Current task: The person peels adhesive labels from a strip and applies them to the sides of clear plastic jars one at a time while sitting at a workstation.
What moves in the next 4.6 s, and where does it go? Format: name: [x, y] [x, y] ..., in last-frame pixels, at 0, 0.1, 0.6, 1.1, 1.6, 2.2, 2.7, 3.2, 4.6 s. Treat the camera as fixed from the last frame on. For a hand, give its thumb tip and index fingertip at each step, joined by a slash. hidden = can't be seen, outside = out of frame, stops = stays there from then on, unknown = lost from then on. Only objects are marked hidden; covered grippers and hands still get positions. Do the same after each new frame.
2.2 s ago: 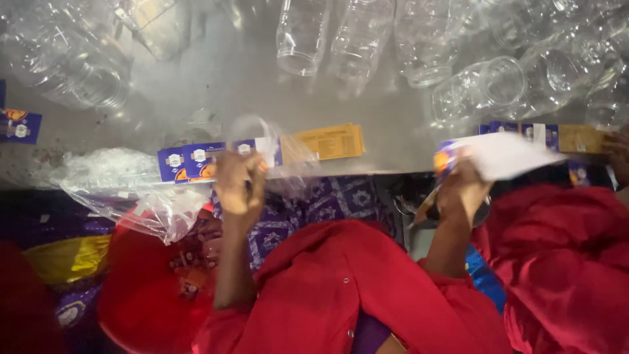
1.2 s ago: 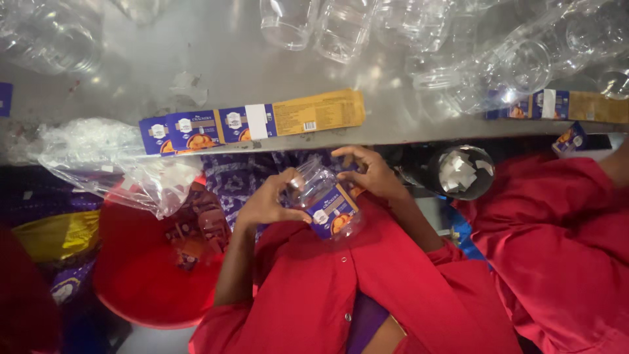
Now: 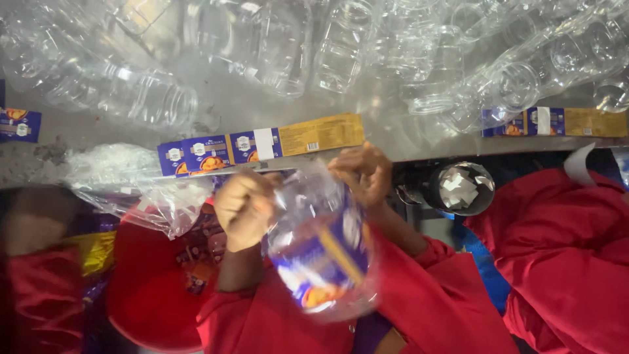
clear plastic jar: [319, 246] [314, 189] [324, 130] [326, 153] [269, 215] [211, 223] hidden hidden hidden
purple and gold label: [320, 264] [306, 189] [317, 147] [336, 158] [275, 224] [206, 224] hidden hidden hidden
left hand: [261, 194]/[264, 195] [236, 165]/[242, 173] [266, 121]/[270, 127] [291, 142]/[288, 148] [238, 192]/[234, 196] [271, 171]/[258, 169] [269, 145]/[258, 145] [268, 132]/[259, 131] [307, 192]/[304, 189]
right hand: [331, 180]/[362, 150] [318, 193]/[340, 167] [304, 224]/[300, 205] [341, 171]/[339, 162] [332, 177]/[337, 155] [283, 158]/[282, 137] [276, 142]/[276, 124] [271, 121]/[272, 106] [288, 226]/[281, 211]

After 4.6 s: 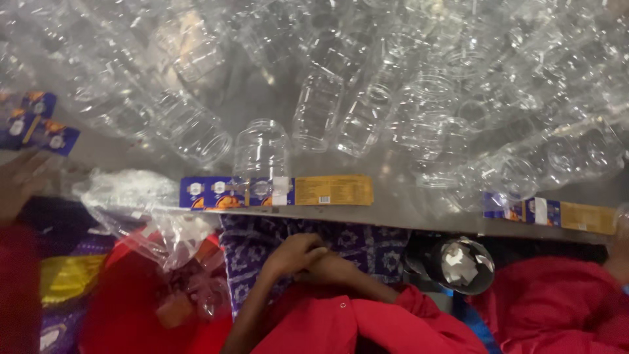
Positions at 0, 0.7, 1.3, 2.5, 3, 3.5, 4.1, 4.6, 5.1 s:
purple and gold label: [290, 191] [324, 192] [351, 194] [344, 234] [338, 234] [337, 219] [330, 256] [310, 276] [311, 259]
left hand: [322, 247]/[318, 243] [330, 209]/[330, 205] [357, 180]/[354, 173] [339, 232]/[336, 224] [337, 230]/[335, 218] [318, 225]/[315, 223] [310, 250]/[312, 239] [323, 250]/[324, 239] [309, 247]/[306, 234]
right hand: [297, 278]/[292, 262] [371, 207]/[374, 194] [340, 222]/[361, 202] [344, 218]/[348, 200] [338, 215]/[330, 210] [345, 232]/[344, 209] [343, 224]/[341, 222] [324, 244]/[318, 231] [461, 240]/[459, 233]

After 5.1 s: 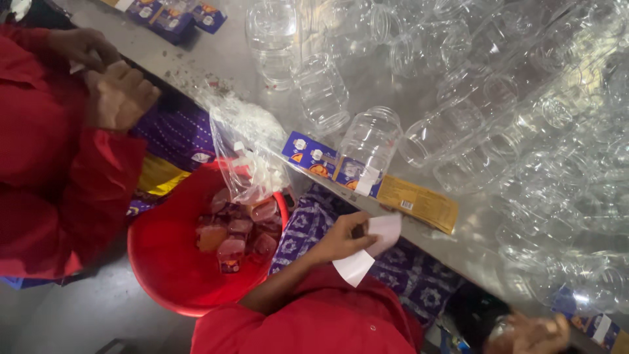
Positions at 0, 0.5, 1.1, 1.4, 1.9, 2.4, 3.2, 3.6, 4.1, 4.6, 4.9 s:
clear plastic jar: [370, 144] [370, 144] [366, 128] [366, 154] [359, 250] [368, 275] [397, 224] [388, 224] [263, 221] hidden hidden
purple and gold label: [369, 248] [371, 218] [567, 247] [480, 253] [385, 285] [362, 292] [397, 227] [390, 227] [255, 222] hidden hidden
left hand: [376, 236]/[378, 223] [373, 218]/[369, 201] [384, 98]/[379, 81] [399, 140]/[387, 125] [350, 246]/[339, 231] [341, 288]/[342, 257] [364, 241]/[356, 224] [364, 249]/[356, 230] [342, 210]/[340, 208] [417, 221]/[420, 216] [435, 229]/[438, 225]
right hand: [533, 315]/[534, 307] [476, 284]/[483, 283] [529, 274]/[535, 271] [496, 276]/[500, 279] [418, 278]/[420, 275] [390, 268]/[394, 264] [397, 254]/[394, 249] [396, 249]/[398, 244] [449, 251]/[454, 248] [458, 255]/[463, 252] [432, 235]/[445, 225]

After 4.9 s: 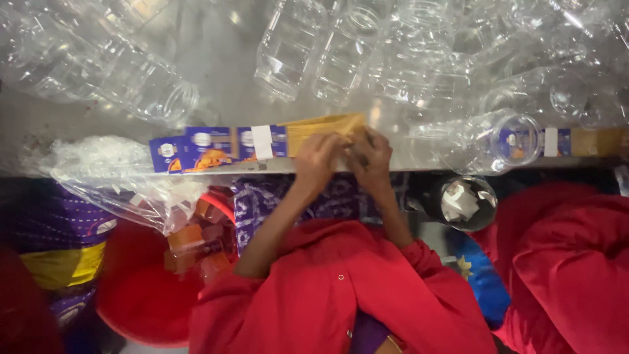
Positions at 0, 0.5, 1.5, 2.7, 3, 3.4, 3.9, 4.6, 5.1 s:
clear plastic jar: [292, 49] [292, 49] [292, 49] [292, 49] [292, 49] [292, 49] [292, 49] [296, 42] [314, 215]
purple and gold label: [280, 138] [366, 177] [314, 195] [302, 230] [300, 217] [326, 210] [325, 188] [480, 160] [331, 212]
left hand: [345, 147]/[345, 142] [340, 209]/[330, 212] [311, 197]/[313, 187] [278, 216]/[283, 205] [315, 193]/[313, 183] [328, 197]/[328, 178] [322, 176]/[322, 164] [285, 81]/[283, 75] [296, 192]/[297, 183]
right hand: [353, 150]/[357, 135] [391, 152]/[396, 145] [349, 176]/[341, 173] [342, 194]/[342, 187] [318, 182]/[323, 169] [402, 169]/[391, 165] [459, 175]/[461, 174] [458, 157]/[464, 146] [339, 207]/[340, 185]

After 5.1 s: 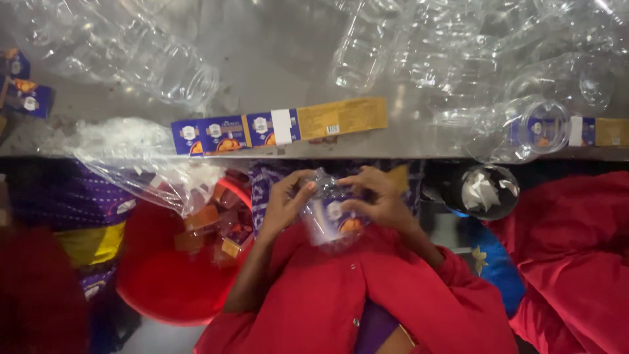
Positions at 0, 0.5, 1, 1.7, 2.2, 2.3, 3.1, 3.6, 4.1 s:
clear plastic jar: [331, 211] [330, 218] [324, 162] [311, 172] [192, 238] [182, 269] stops
purple and gold label: [349, 209] [339, 231] [312, 178] [305, 185] [183, 263] [177, 282] stops
purple and gold label: hidden hidden hidden hidden [292, 126] [292, 126] [298, 130] [351, 187] [338, 197]
left hand: [311, 185]/[313, 175] [315, 237]/[310, 209] [297, 185]/[291, 166] [303, 187]/[293, 168] [255, 198]/[234, 196] [263, 193]/[243, 187] [344, 141]/[342, 134] [345, 179]/[338, 177] [339, 187]/[341, 179]
right hand: [354, 200]/[356, 178] [360, 189]/[366, 159] [352, 173]/[375, 150] [338, 187]/[332, 179] [365, 159]/[368, 153] [378, 149]/[381, 143] [384, 138]/[382, 128] [387, 154]/[368, 150] [346, 179]/[345, 174]

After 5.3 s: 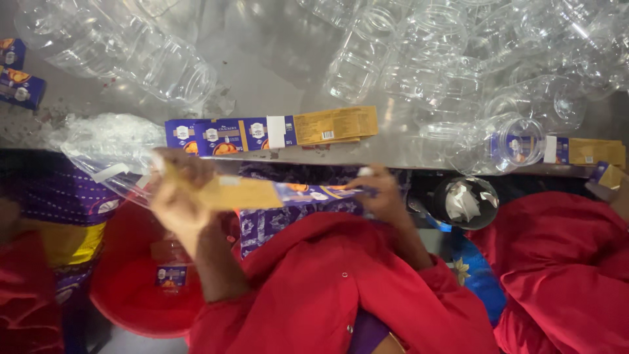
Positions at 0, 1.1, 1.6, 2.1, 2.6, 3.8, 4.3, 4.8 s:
clear plastic jar: [172, 69] [172, 69] [172, 69] [172, 69] [172, 69] [330, 217] [333, 211] [318, 158]
purple and gold label: [267, 193] [331, 216] [338, 197] [323, 176] [469, 169] [338, 224] [323, 207] [323, 160]
left hand: [189, 175]/[187, 163] [339, 192]/[343, 179] [335, 194]/[339, 177] [319, 176]/[315, 161] [271, 99]/[243, 72] [321, 228]/[308, 204] [301, 218]/[301, 189] [310, 182]/[292, 174]
right hand: [349, 197]/[348, 188] [353, 180]/[353, 174] [476, 181]/[473, 171] [428, 182]/[438, 176] [455, 156]/[455, 146] [371, 190]/[371, 180] [342, 190]/[339, 177] [343, 186]/[335, 185]

